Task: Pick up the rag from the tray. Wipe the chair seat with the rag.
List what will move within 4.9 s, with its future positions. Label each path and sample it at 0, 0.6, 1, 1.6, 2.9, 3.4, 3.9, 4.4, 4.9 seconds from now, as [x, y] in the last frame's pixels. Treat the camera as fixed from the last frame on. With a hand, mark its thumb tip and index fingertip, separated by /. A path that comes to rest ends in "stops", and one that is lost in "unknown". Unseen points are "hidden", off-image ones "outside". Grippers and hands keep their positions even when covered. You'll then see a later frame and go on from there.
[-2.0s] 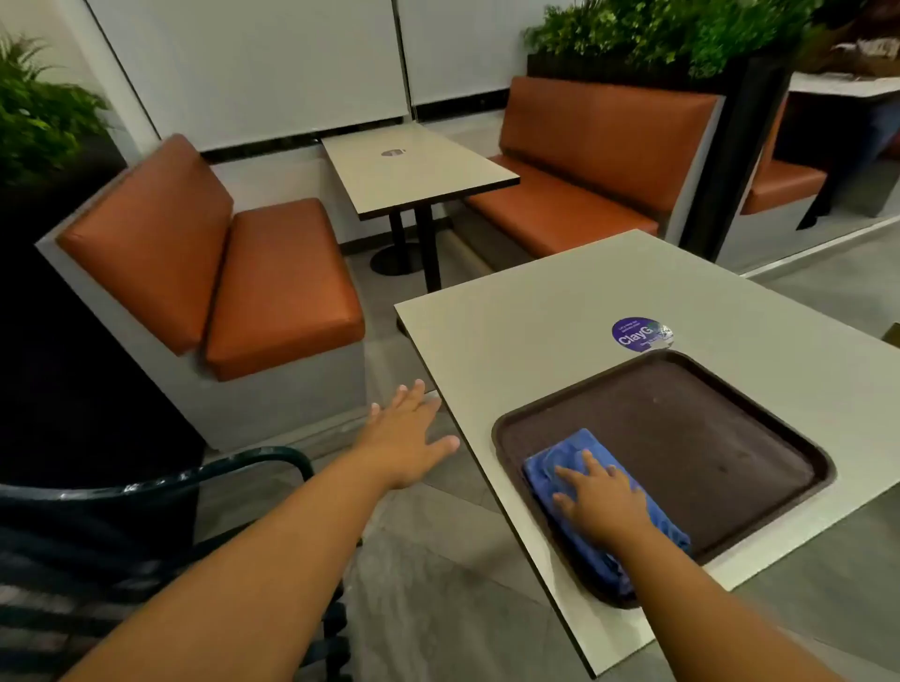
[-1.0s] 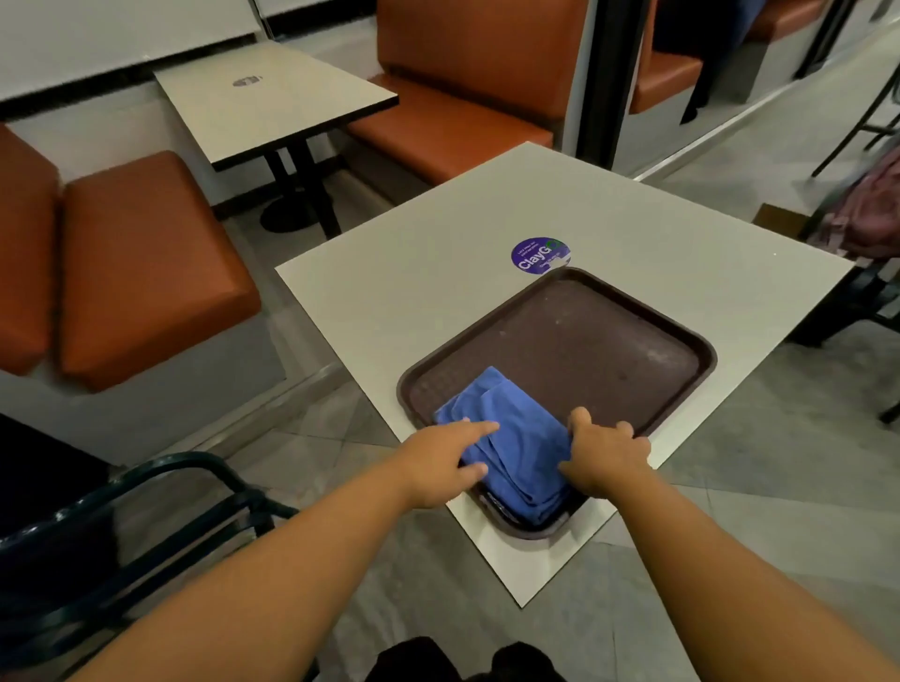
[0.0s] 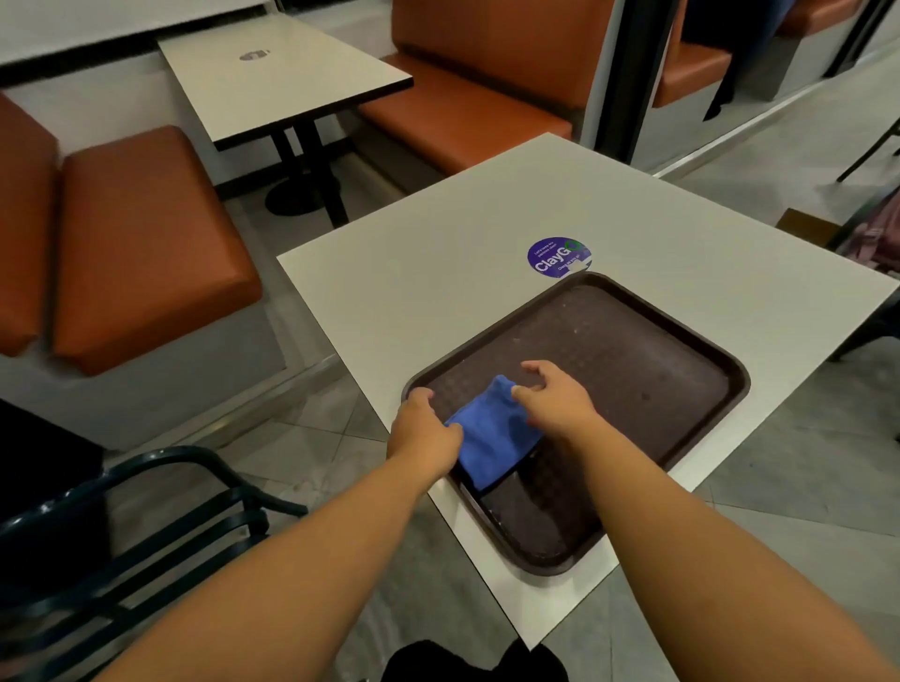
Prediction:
blue cloth rag: [491, 430] [476, 401] [329, 458] outside outside outside outside outside outside
left hand: [453, 421]/[431, 389] [378, 435]/[384, 416] [266, 452]/[272, 429] outside outside outside outside outside outside
right hand: [517, 389]/[519, 371] [477, 397]/[474, 395] [334, 410]/[292, 450] outside outside outside outside outside outside

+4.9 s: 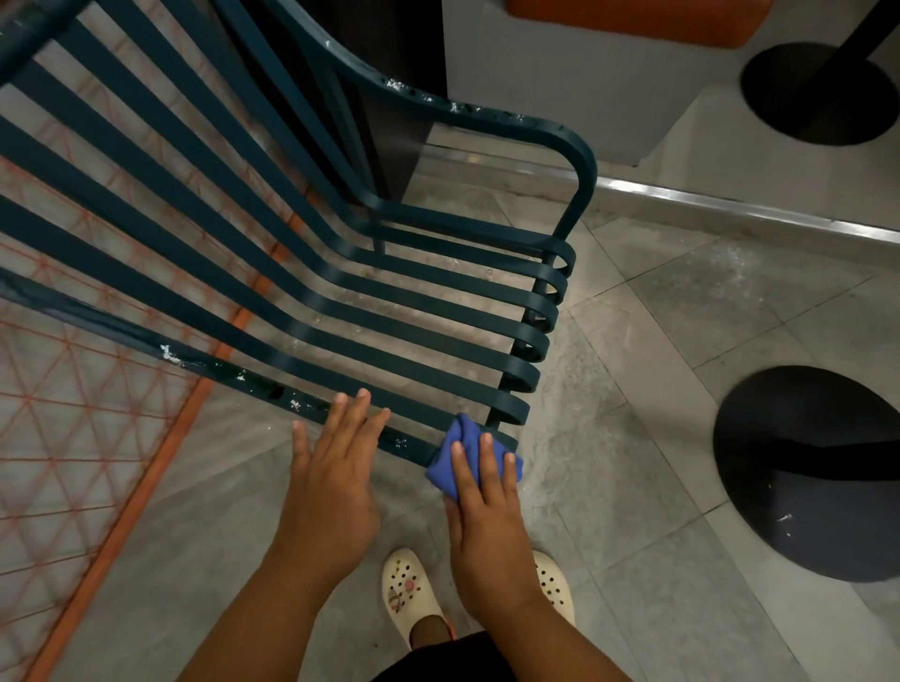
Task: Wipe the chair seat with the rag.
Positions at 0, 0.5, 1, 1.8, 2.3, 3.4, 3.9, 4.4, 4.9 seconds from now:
blue cloth rag: [472, 458] [440, 445] [468, 455] [393, 433] [381, 435] [296, 397] [320, 409] [276, 386] [248, 369]
left hand: [353, 489]/[383, 410] [368, 504]/[400, 422] [369, 501]/[397, 418] [429, 499]/[432, 450] [408, 453]/[403, 416] [317, 406]/[316, 380] [354, 433]/[346, 395] [309, 411]/[299, 377] [283, 399]/[284, 371]
right hand: [440, 499]/[454, 442] [444, 459]/[439, 433] [455, 488]/[457, 446] [462, 423]/[455, 403] [465, 403]/[439, 435] [404, 397]/[427, 353] [404, 401]/[423, 360] [342, 387]/[365, 343] [367, 449]/[321, 408]

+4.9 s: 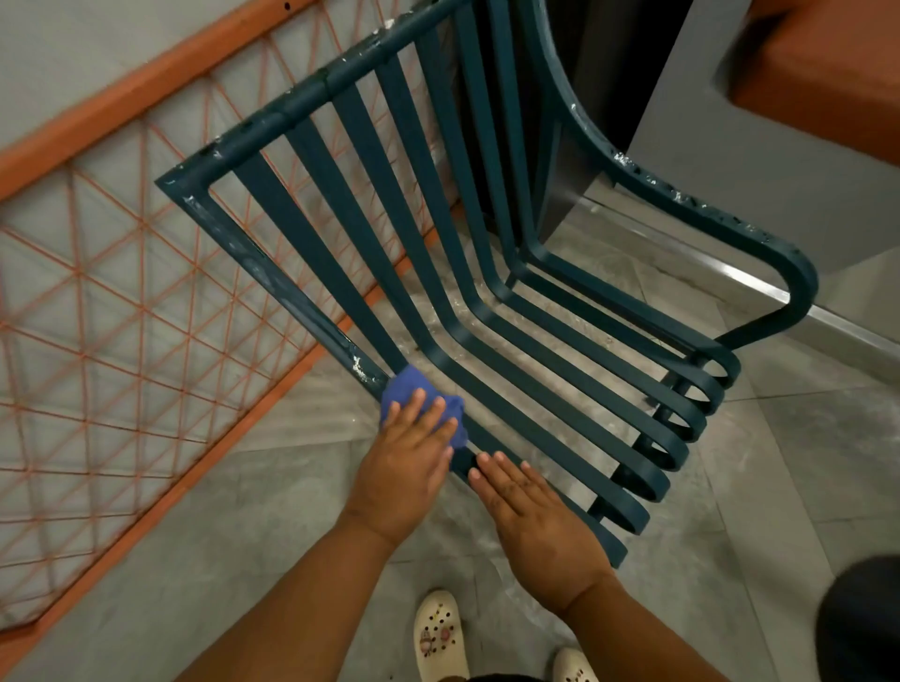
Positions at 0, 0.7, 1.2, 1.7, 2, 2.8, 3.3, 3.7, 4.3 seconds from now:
blue cloth rag: [422, 405] [416, 403] [374, 360] [369, 357] [370, 370] [389, 383] [386, 388] [337, 346] [353, 365]
left hand: [449, 448]/[451, 417] [447, 442]/[448, 416] [403, 398]/[400, 372] [396, 393]/[393, 364] [400, 412]/[405, 374] [412, 426]/[416, 396] [407, 387]/[377, 395] [349, 332]/[327, 351] [360, 345]/[339, 362]
right hand: [509, 525]/[478, 468] [502, 519]/[478, 470] [469, 503]/[460, 450] [473, 513]/[461, 442] [472, 508]/[460, 441] [467, 503]/[456, 435] [469, 510]/[456, 438] [460, 481]/[456, 429] [456, 483]/[455, 434]

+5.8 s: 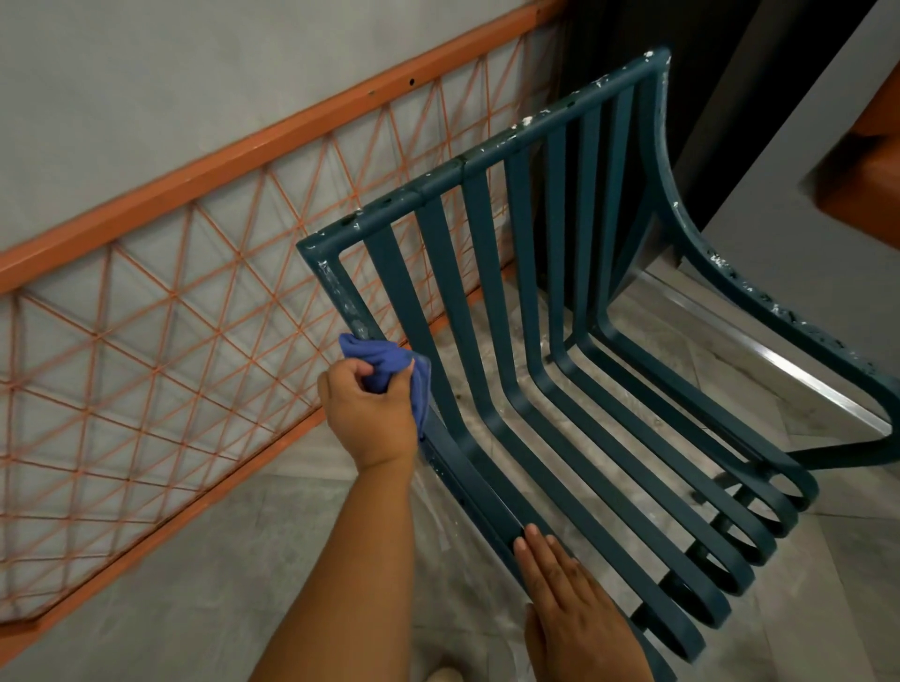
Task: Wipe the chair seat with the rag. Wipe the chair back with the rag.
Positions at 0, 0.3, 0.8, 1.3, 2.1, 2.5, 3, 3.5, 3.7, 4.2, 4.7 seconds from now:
blue cloth rag: [390, 373] [385, 373] [373, 351] [360, 323] [305, 230] [332, 223] [304, 248] [318, 231] [365, 214] [388, 196] [383, 188]
left hand: [405, 364]/[375, 374] [407, 357]/[370, 370] [389, 330]/[352, 335] [372, 304]/[333, 313] [329, 218]/[276, 213] [355, 248]/[333, 204] [221, 162]/[237, 148] [228, 176]/[257, 161] [235, 171]/[262, 155] [282, 214]/[297, 214] [284, 172]/[289, 172]
right hand: [518, 592]/[523, 526] [520, 590]/[521, 524] [509, 556]/[501, 536] [456, 461]/[444, 399] [452, 475]/[441, 403] [392, 351]/[400, 309] [291, 267]/[284, 224] [321, 263]/[295, 212] [397, 225]/[366, 192] [401, 223]/[368, 182] [395, 216]/[358, 173]

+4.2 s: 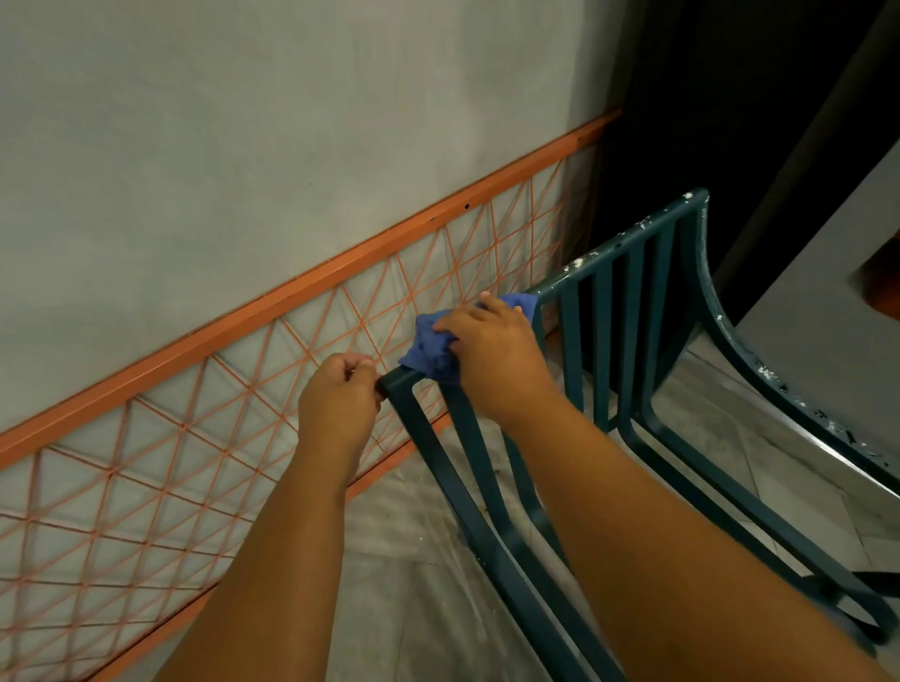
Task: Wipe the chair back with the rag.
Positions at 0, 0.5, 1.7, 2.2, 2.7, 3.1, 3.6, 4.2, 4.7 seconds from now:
blue cloth rag: [453, 337] [450, 335] [515, 305] [509, 306] [497, 316] [478, 337] [523, 290] [586, 251] [590, 253]
left hand: [364, 360]/[377, 360] [371, 331]/[372, 325] [456, 283]/[455, 273] [431, 273]/[444, 261] [429, 269]/[443, 260] [404, 247]/[427, 242] [492, 230]/[504, 224] [531, 223]/[525, 221] [537, 225]/[533, 226]
right hand: [463, 360]/[436, 326] [459, 358]/[429, 323] [526, 343]/[493, 306] [481, 342]/[465, 296] [449, 359]/[436, 323] [509, 338]/[503, 302] [505, 304]/[509, 282] [559, 262]/[559, 250] [553, 264]/[548, 258]

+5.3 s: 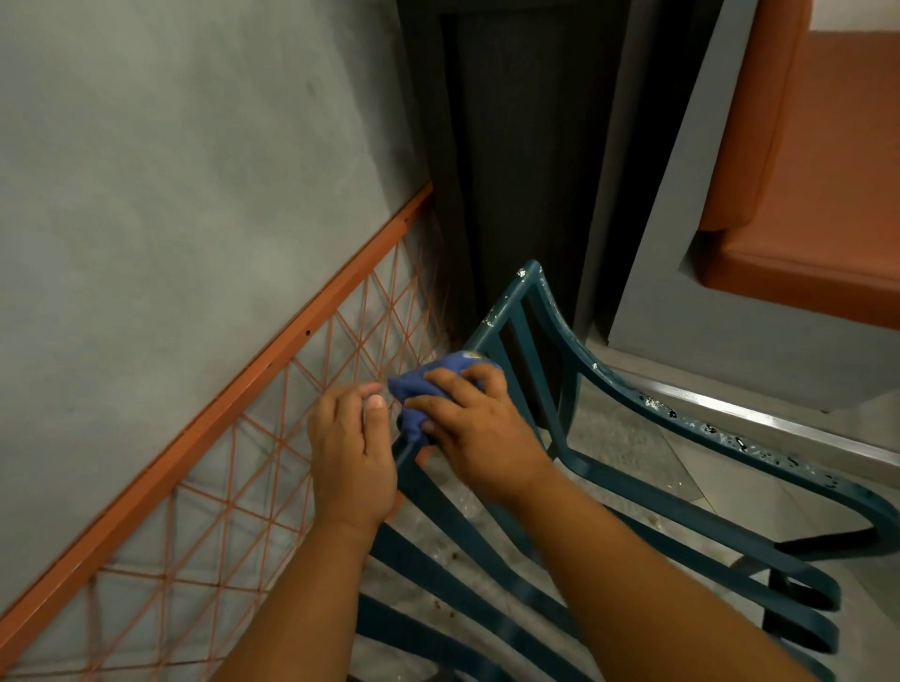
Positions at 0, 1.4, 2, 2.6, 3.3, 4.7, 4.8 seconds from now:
blue cloth rag: [433, 388] [471, 345] [496, 313] [485, 319] [488, 304] [540, 266] [542, 263]
left hand: [371, 395]/[381, 385] [398, 383]/[393, 372] [447, 338]/[432, 321] [453, 346]/[437, 315] [467, 357]/[457, 350] [491, 323]/[484, 285] [493, 324]/[487, 287]
right hand: [432, 424]/[416, 400] [479, 373]/[464, 350] [460, 348]/[457, 341] [480, 348]/[473, 320] [490, 329]/[490, 304] [489, 291]/[485, 287] [499, 274]/[494, 262]

